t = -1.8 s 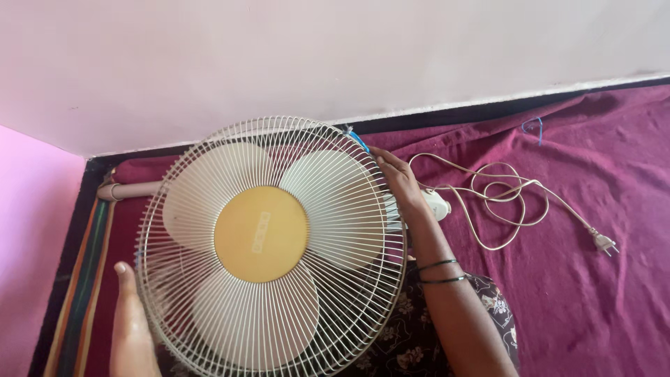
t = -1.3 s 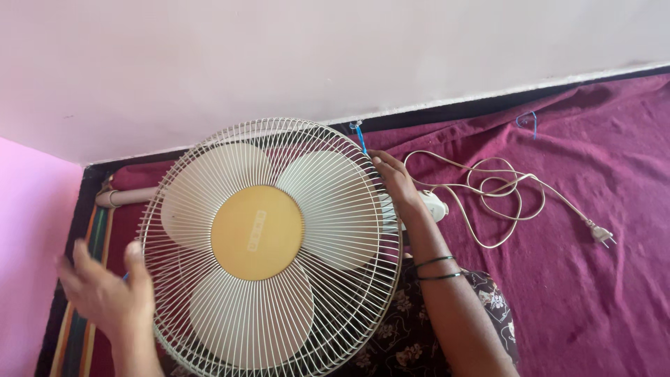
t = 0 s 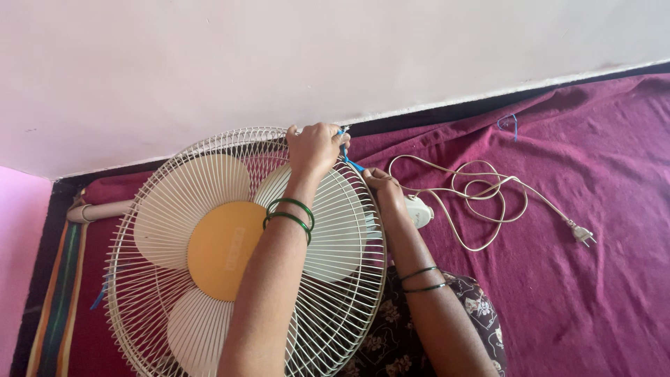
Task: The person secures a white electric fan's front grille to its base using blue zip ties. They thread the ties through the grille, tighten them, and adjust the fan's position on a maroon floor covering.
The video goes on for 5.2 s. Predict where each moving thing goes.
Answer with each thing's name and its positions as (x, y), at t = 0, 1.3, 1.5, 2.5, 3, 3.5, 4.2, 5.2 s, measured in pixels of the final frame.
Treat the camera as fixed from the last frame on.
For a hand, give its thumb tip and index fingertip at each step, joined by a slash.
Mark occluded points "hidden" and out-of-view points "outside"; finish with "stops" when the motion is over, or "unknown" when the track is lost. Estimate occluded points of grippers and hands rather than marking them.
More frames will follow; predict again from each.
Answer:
left hand: (348, 134)/(344, 147) (344, 145)/(342, 145) (345, 152)/(340, 149) (334, 155)/(339, 154) (345, 157)/(350, 159) (350, 162)/(353, 164) (347, 163)/(359, 164) (350, 168)/(357, 162)
right hand: (365, 170)/(359, 175) (356, 169)/(350, 165) (360, 169)/(359, 164) (357, 167)/(358, 163) (355, 168)/(358, 162) (362, 159)/(360, 152) (358, 167)/(354, 158) (362, 160)/(360, 153)

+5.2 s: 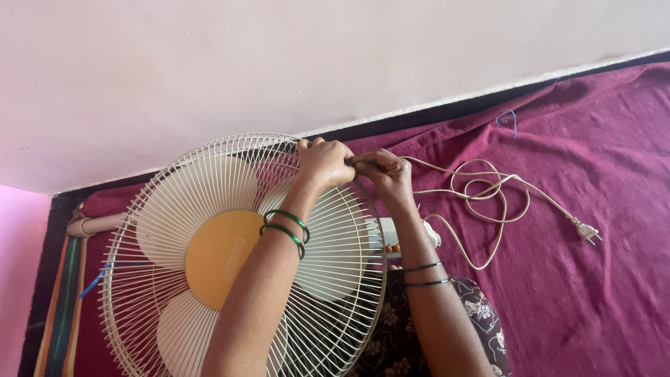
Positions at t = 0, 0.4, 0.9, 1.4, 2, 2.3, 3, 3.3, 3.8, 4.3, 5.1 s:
blue zip tie: (353, 165) (355, 166) (356, 155) (355, 170) (356, 170) (356, 170) (362, 151) (362, 152) hidden hidden hidden
left hand: (346, 174)/(353, 167) (358, 175)/(358, 171) (353, 170)/(347, 175) (351, 164)/(357, 167) (344, 168)/(357, 169) (348, 182)/(353, 170) (353, 169)/(360, 170) (353, 171)/(358, 168) (353, 175)/(355, 172) (354, 175)/(348, 180) (344, 171)/(350, 171)
right hand: (356, 166)/(355, 159) (367, 158)/(365, 155) (363, 181)/(360, 145) (368, 178)/(365, 169) (360, 174)/(353, 169) (364, 168)/(363, 163) (362, 172)/(363, 168) (361, 174)/(361, 169) (365, 182)/(363, 172) (364, 180)/(365, 175) (359, 172)/(360, 168)

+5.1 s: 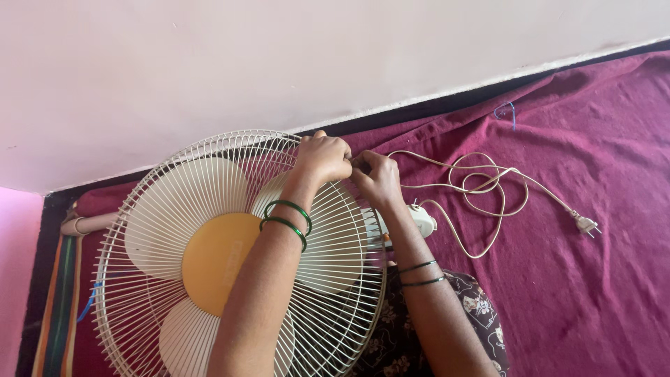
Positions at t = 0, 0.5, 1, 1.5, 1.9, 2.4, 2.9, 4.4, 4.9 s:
left hand: (339, 168)/(345, 168) (344, 163)/(349, 161) (339, 160)/(336, 152) (334, 159)/(331, 153) (335, 151)/(329, 120) (333, 217)/(297, 168) (313, 244)/(257, 203) (85, 313)/(107, 299) (97, 308)/(110, 296)
right hand: (354, 169)/(355, 165) (354, 168)/(355, 167) (353, 169)/(355, 169) (358, 175)/(352, 172) (362, 179)/(353, 174) (359, 179)/(348, 174) (367, 215)/(370, 193) (371, 228)/(372, 196) (363, 233)/(371, 199)

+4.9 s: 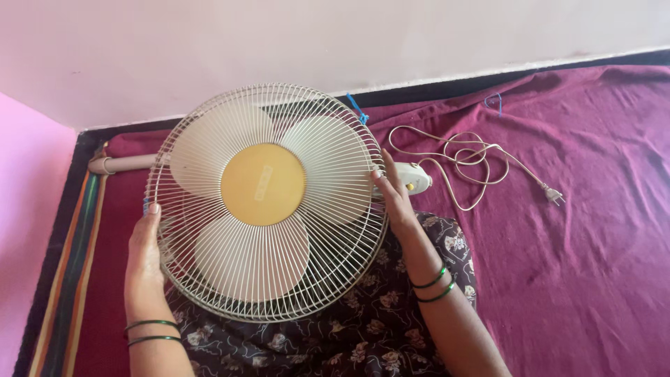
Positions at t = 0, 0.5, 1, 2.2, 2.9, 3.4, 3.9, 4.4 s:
white electric fan with wire grille: (263, 184) (259, 191) (265, 200) (265, 199) (266, 204) (259, 194) (265, 203) (262, 188)
left hand: (153, 205)/(155, 208) (363, 117)/(356, 93) (359, 122)/(366, 97) (359, 118)/(362, 115) (362, 115)/(358, 110) (370, 110)/(364, 109) (171, 172)/(135, 160) (142, 222)/(164, 225)
right hand: (376, 173)/(384, 151) (384, 157)/(379, 158) (370, 129)/(368, 125) (386, 107)/(387, 97) (377, 113)/(379, 120) (372, 122)/(367, 127) stops

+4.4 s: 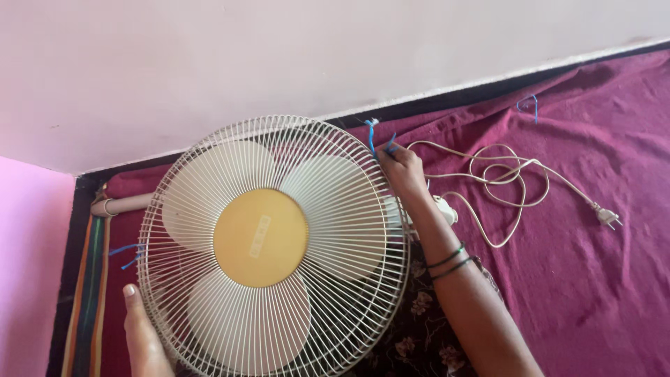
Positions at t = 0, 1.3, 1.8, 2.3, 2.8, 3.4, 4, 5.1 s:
blue zip tie: (374, 148) (376, 160) (381, 159) (377, 151) (389, 144) (384, 146) (386, 159) (389, 155)
left hand: (125, 296)/(156, 286) (364, 147)/(365, 150) (372, 146)/(375, 148) (264, 145)/(252, 112) (157, 269)/(161, 266) (246, 180)/(236, 155) (376, 145)/(374, 147) (378, 149)/(376, 153)

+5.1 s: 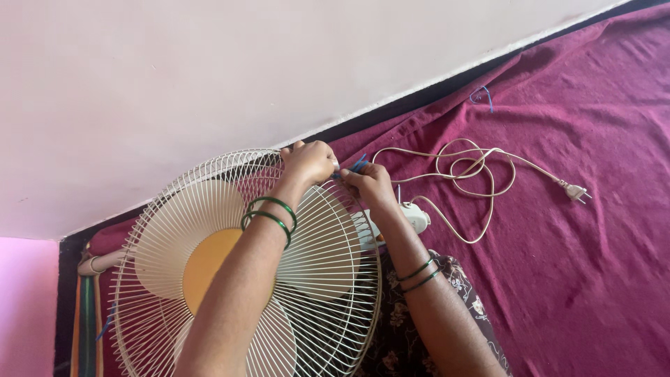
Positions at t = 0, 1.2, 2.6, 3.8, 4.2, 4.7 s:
blue zip tie: (345, 171) (343, 164) (340, 156) (334, 175) (333, 173) (338, 171)
left hand: (335, 166)/(335, 169) (335, 176)/(340, 172) (331, 170)/(333, 166) (333, 168)/(332, 166) (326, 166)/(334, 166) (330, 181)/(333, 174)
right hand: (344, 171)/(343, 176) (345, 170)/(341, 164) (338, 168)/(341, 141) (349, 167)/(344, 162) (340, 180)/(336, 173) (342, 166)/(338, 161)

